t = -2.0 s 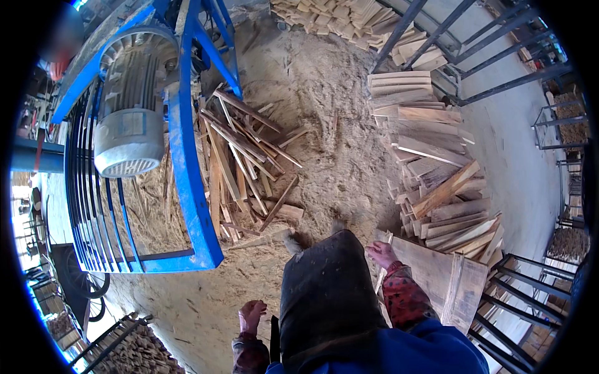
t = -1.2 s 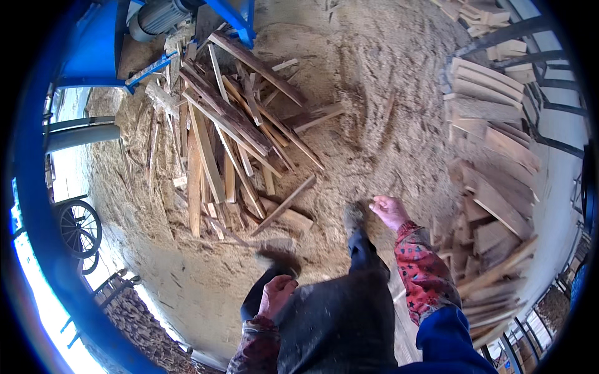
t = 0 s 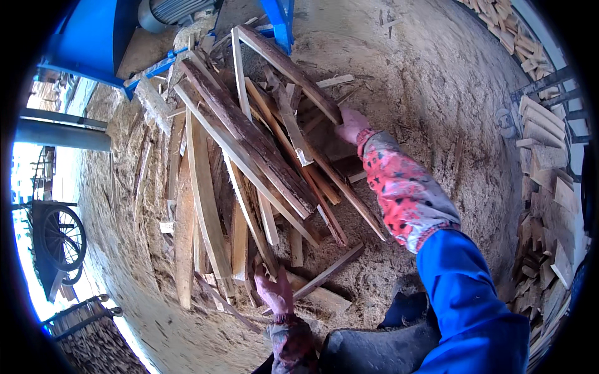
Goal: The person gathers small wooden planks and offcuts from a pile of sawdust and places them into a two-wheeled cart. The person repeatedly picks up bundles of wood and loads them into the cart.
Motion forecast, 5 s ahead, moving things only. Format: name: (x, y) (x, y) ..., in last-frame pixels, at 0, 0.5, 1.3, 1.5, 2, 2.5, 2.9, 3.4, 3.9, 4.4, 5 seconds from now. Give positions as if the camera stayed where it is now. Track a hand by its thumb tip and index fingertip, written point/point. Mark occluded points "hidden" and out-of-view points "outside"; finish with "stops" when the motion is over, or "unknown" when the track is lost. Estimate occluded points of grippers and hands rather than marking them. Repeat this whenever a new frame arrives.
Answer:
bundle of narrow wooden strips: (257, 159) (257, 159) (257, 159) (250, 178) (258, 187) (273, 196) (298, 207) (296, 209) (312, 196) (308, 193) (316, 189)
left hand: (281, 269)/(263, 264) (276, 283)/(266, 280) (185, 236)/(169, 237) (195, 238)/(182, 239) (212, 248)/(211, 252) (234, 253)/(218, 246) (286, 267)/(269, 257) (276, 250)/(263, 236) (307, 238)/(306, 234) (299, 234)/(302, 228) (295, 232)/(302, 228)
right hand: (337, 128)/(342, 113) (306, 131)/(323, 131) (308, 171)/(337, 141) (315, 163)/(333, 144) (322, 165)/(337, 150) (328, 183)/(354, 166) (343, 218)/(343, 203) (351, 207)/(351, 200) (349, 223)/(352, 212) (342, 225)/(341, 210) (348, 219)/(348, 213)

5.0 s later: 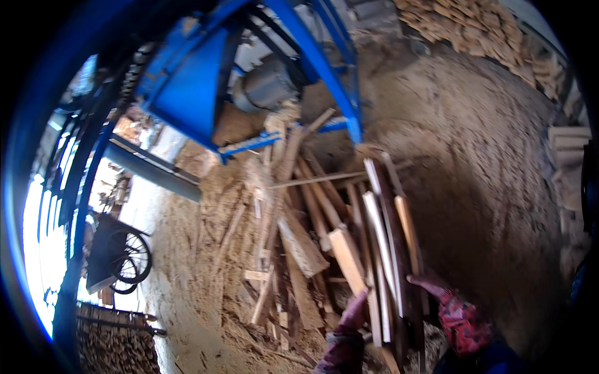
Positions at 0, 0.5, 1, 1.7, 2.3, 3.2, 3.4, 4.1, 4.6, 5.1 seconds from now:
bundle of narrow wooden strips: (384, 252) (382, 271) (398, 285) (413, 307) outside outside outside (156, 341) (119, 284) (106, 253)
left hand: (366, 289)/(372, 287) (360, 288)/(370, 286) (371, 298)/(382, 298) (365, 352)/(381, 342) unknown
right hand: (408, 277)/(411, 274) (406, 278)/(418, 265) (436, 293)/(443, 288) (468, 339)/(477, 306) unknown

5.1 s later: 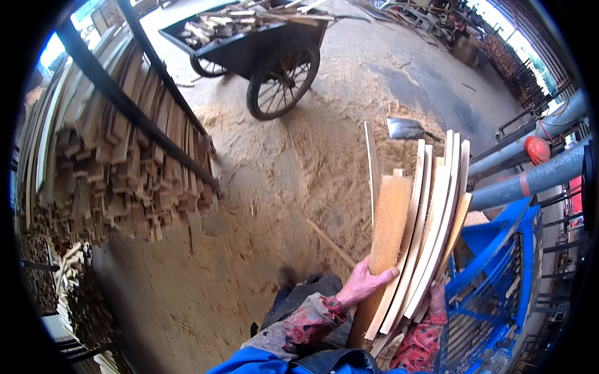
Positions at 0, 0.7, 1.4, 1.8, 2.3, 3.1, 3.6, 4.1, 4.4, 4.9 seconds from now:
bundle of narrow wooden strips: (416, 238) (360, 134) (256, 16) (256, 16) (256, 16) (256, 16) hidden hidden hidden hidden
left hand: (396, 271)/(390, 258) (347, 140)/(340, 139) outside/(232, 2) (270, 99)/(269, 107) (306, 195)/(303, 200) (287, 202)/(283, 204) (304, 265)/(301, 265) (314, 248)/(309, 246) (319, 236)/(315, 232) (324, 242)/(329, 236)
right hand: (435, 282)/(435, 268) (396, 140)/(396, 138) outside (331, 172)/(337, 176) (337, 262)/(340, 267) (313, 303)/(312, 307) (329, 319)/(332, 320) (338, 301)/(337, 299) (340, 274)/(340, 275) (364, 246)/(369, 250)

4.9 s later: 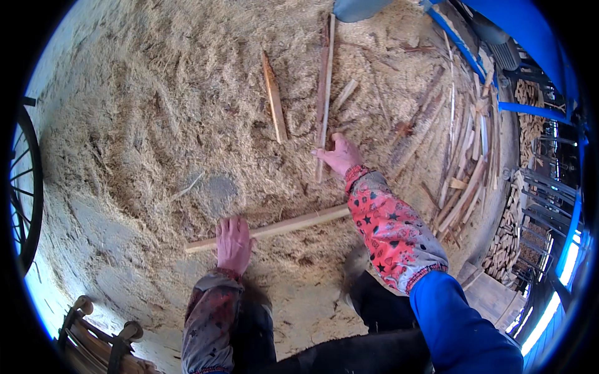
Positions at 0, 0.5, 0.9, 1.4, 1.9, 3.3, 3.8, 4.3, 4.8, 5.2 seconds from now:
long pale wooden stick: (271, 229) (245, 254) (192, 194) (247, 154) (306, 145) hidden hidden hidden hidden hidden
thin wooden stick: (326, 98) (254, 63) (273, 115) (260, 180) (312, 163) hidden hidden hidden hidden hidden
bundle of planks and bark offcuts: hidden hidden hidden hidden hidden (310, 157) (304, 162) (285, 157) (293, 158) (285, 155)
left hand: (253, 240)/(247, 223) (219, 272)/(219, 267) (196, 260)/(191, 260) (277, 197)/(271, 197) (309, 210)/(301, 200) (319, 204)/(312, 198) (309, 204)/(303, 202) (288, 201)/(276, 195) (290, 197)/(283, 196) (288, 196)/(278, 194)
right hand: (320, 152)/(336, 146) (282, 130)/(291, 119) (276, 168)/(282, 155) (329, 196)/(335, 186) (400, 150)/(417, 150) (320, 236)/(325, 208) (388, 120)/(405, 120) (412, 231)/(415, 230) (393, 250)/(393, 257) (403, 255)/(401, 261)

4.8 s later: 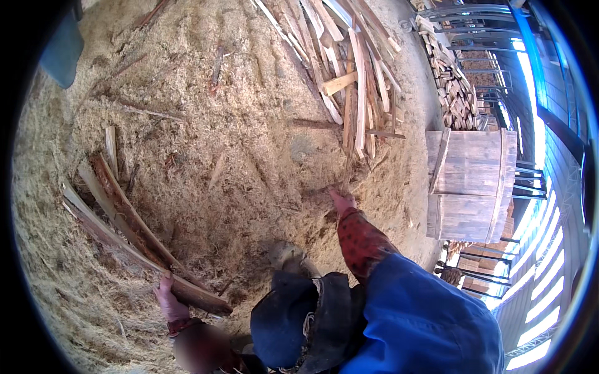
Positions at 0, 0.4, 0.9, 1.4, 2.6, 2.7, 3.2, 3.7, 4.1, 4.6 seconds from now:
bundle of planks and bark offcuts: (140, 238) (134, 241) (134, 242) hidden (137, 233) (136, 234) (144, 221) (144, 216) (143, 222) (161, 210)
wide pale plank with bark edge: hidden hidden hidden hidden (292, 44) (292, 44) (292, 44) (271, 32) (261, 108) (155, 207)
right hand: (328, 194)/(335, 196) (340, 192)/(344, 197) (343, 131)/(356, 127) (328, 132)/(342, 126) (298, 236)/(307, 213) (287, 235)/(292, 210) (228, 231)/(223, 212) (242, 76)/(245, 77) (281, 202)/(283, 168) (294, 122)/(304, 89)

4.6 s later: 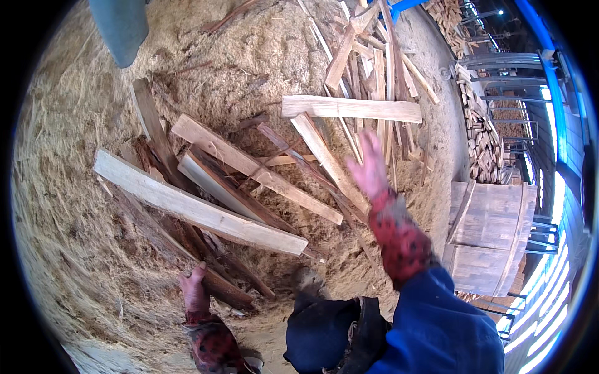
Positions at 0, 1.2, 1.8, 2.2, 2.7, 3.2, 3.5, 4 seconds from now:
bundle of planks and bark offcuts: (201, 210) (194, 212) (213, 203) (215, 213) stops
wide pale plank with bark edge: (197, 208) (197, 208) (190, 205) (167, 210) (167, 210) (167, 210) (176, 200) (167, 202)
wide flat pale plank: (352, 108) (345, 173) (236, 185) (222, 216) (222, 216) (222, 216) (231, 209) (231, 219)
left hand: (201, 265)/(194, 258) (206, 264)/(200, 258) (209, 259)/(203, 250) (214, 257)/(207, 248) (211, 257)/(203, 250) (215, 256)/(208, 249) (219, 254)/(213, 244) (230, 254)/(227, 240)
right hand: (346, 160)/(360, 131) (333, 196)/(345, 169) (273, 185)/(283, 175) (322, 171)/(334, 157) (354, 157)/(369, 141) (312, 197)/(319, 182) (275, 200)/(281, 176) (267, 221)/(260, 196)

